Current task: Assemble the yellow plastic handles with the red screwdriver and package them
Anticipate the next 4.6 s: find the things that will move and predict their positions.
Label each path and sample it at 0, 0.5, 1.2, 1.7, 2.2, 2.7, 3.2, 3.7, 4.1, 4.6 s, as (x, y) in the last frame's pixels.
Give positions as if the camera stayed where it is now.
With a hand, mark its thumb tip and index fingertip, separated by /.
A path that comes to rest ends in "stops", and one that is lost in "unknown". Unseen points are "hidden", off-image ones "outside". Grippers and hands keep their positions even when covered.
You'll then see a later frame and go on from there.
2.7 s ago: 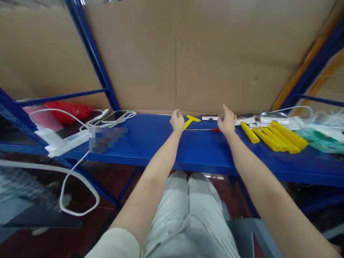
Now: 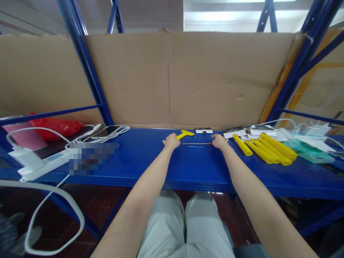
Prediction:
left hand: (177, 141)/(178, 136) (170, 142)/(171, 136) (174, 143)/(178, 134) (175, 141)/(177, 134) (175, 142)/(177, 134) (175, 142)/(178, 135) (175, 141)/(178, 135) (173, 142)/(178, 136) (177, 141)/(186, 133) (181, 141)/(192, 136)
right hand: (214, 142)/(209, 137) (210, 141)/(207, 139) (207, 136)/(204, 133) (212, 133)/(210, 135) (209, 132)/(207, 134) (211, 131)/(206, 132) (211, 130)/(206, 131) (210, 131)/(207, 130) (194, 137)/(195, 141) (193, 136)/(194, 139)

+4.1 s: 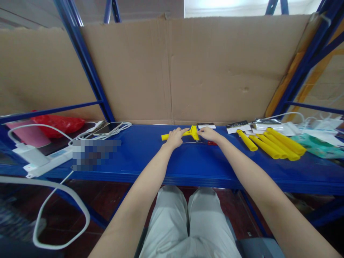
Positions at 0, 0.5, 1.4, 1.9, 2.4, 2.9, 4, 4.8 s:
thin metal scraper blade: hidden (198, 140) (224, 133) (220, 135) (219, 134) (220, 134) hidden hidden
left hand: (179, 136)/(188, 129) (183, 137)/(194, 132) (181, 136)/(191, 131) (181, 136)/(191, 130) (182, 136)/(192, 131) (182, 137)/(192, 131) (182, 137)/(192, 131) (186, 138)/(194, 131)
right hand: (197, 133)/(197, 137) (195, 131)/(197, 134) (223, 131)/(222, 134) (222, 136)/(221, 136) (221, 136)/(214, 136) (219, 136)/(214, 136) (217, 133)/(213, 130) (199, 130)/(192, 129)

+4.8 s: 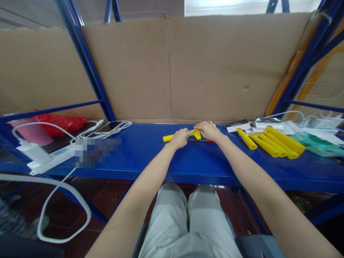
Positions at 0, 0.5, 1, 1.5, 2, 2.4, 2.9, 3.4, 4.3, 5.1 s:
yellow plastic scraper handle: (182, 135) (181, 135) (172, 136) (172, 136) (172, 136) (172, 136) (172, 136) (173, 136) (190, 124) (189, 127)
small yellow clamp plate: (197, 133) (196, 133) (201, 127) (200, 131) (199, 132) (196, 134) (197, 131) stops
left hand: (187, 136)/(194, 130) (185, 136)/(192, 131) (177, 135)/(181, 128) (177, 135)/(181, 129) (177, 135)/(181, 128) (177, 135)/(181, 128) (177, 135)/(181, 128) (177, 135)/(182, 128) (185, 132)/(188, 121) (190, 132)/(190, 130)
right hand: (199, 129)/(192, 128) (199, 130)/(194, 129) (205, 130)/(205, 132) (201, 132)/(203, 131) (201, 131)/(203, 133) (199, 133)/(195, 133) (196, 134)/(193, 136) (197, 133)/(195, 135) (202, 120)/(201, 124) (218, 116)/(216, 119)

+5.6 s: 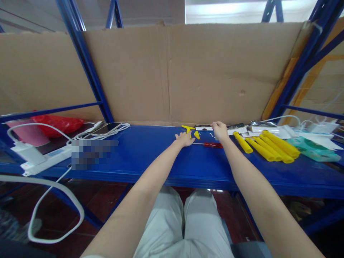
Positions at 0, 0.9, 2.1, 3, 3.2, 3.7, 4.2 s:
yellow plastic scraper handle: (242, 142) (242, 142) (216, 118) (196, 136) (194, 134) (186, 138) (167, 130)
black and white card sleeve: (236, 129) (236, 129) (212, 110) (188, 124) (185, 124) (179, 125) (188, 131)
left hand: (195, 137)/(190, 131) (191, 130)/(187, 124) (176, 131)/(179, 125) (188, 133)/(189, 127) (190, 132)/(191, 129) (174, 120)/(179, 121) (167, 126)/(163, 122)
right hand: (212, 122)/(210, 125) (210, 123)/(207, 127) (212, 121)/(215, 116) (192, 132)/(194, 121) (191, 134)/(191, 123) (191, 126)/(192, 129) (193, 120)/(199, 127)

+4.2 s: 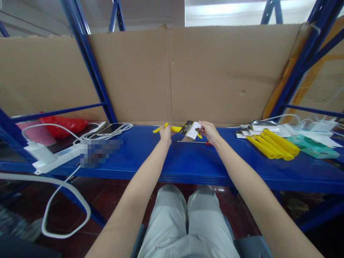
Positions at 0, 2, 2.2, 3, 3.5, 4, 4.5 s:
yellow plastic scraper handle: (170, 129) (176, 137) stops
black and white card sleeve: (191, 130) (204, 127) (200, 127) (199, 126) (204, 126) (200, 127) (207, 126)
left hand: (170, 125)/(166, 121) (178, 127)/(183, 128) stops
right hand: (195, 119)/(201, 126) (208, 124)/(209, 122) (207, 125)/(210, 122) (201, 129)/(207, 124) (209, 127)/(214, 123) (202, 128)/(201, 128) (199, 136)/(196, 134)

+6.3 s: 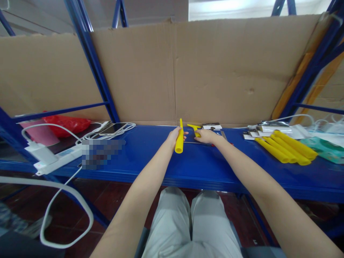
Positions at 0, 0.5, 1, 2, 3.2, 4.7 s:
yellow plastic scraper handle: (180, 138) (180, 138) (177, 140) (171, 146) stops
red-handled screwdriver: (209, 144) (209, 144) (209, 144) (211, 144) (209, 135) (210, 137)
left hand: (182, 128)/(185, 128) (181, 128)/(185, 128) (179, 130)/(183, 131) (179, 137)/(181, 136) (179, 138)/(179, 137) (181, 141)/(182, 141)
right hand: (195, 138)/(195, 134) (203, 128)/(202, 126) (217, 132)/(216, 136) (214, 147)/(217, 146) (214, 137)/(215, 135) (216, 137)/(214, 137)

